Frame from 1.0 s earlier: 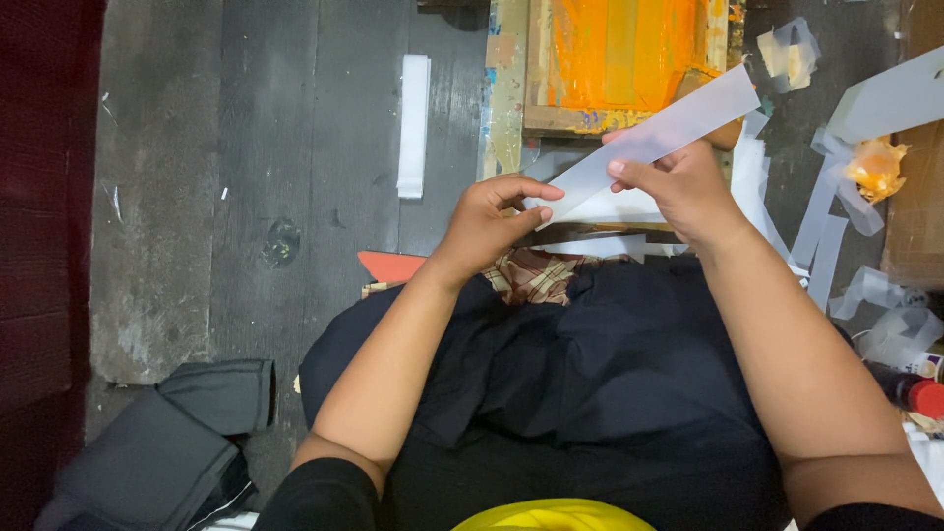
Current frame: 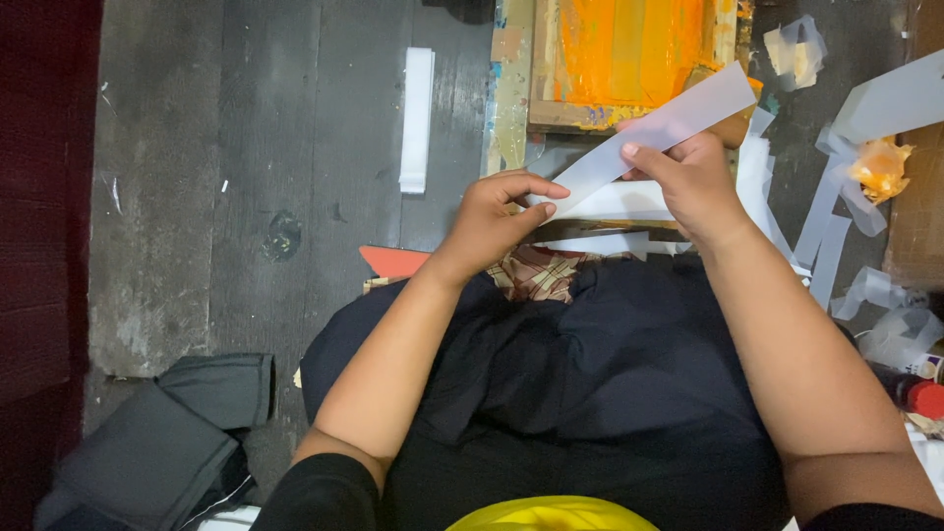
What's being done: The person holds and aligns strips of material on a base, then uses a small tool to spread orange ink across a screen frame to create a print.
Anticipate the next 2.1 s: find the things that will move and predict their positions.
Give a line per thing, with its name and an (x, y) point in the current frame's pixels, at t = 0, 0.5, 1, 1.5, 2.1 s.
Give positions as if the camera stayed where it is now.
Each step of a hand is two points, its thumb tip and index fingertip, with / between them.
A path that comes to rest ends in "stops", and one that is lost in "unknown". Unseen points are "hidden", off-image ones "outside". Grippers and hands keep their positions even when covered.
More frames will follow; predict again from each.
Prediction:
translucent plastic strip: (646, 139) (638, 139) (634, 139) (630, 140) (624, 143)
right hand: (625, 145)/(627, 132) (615, 151)/(614, 136) (610, 153)/(611, 137) stops

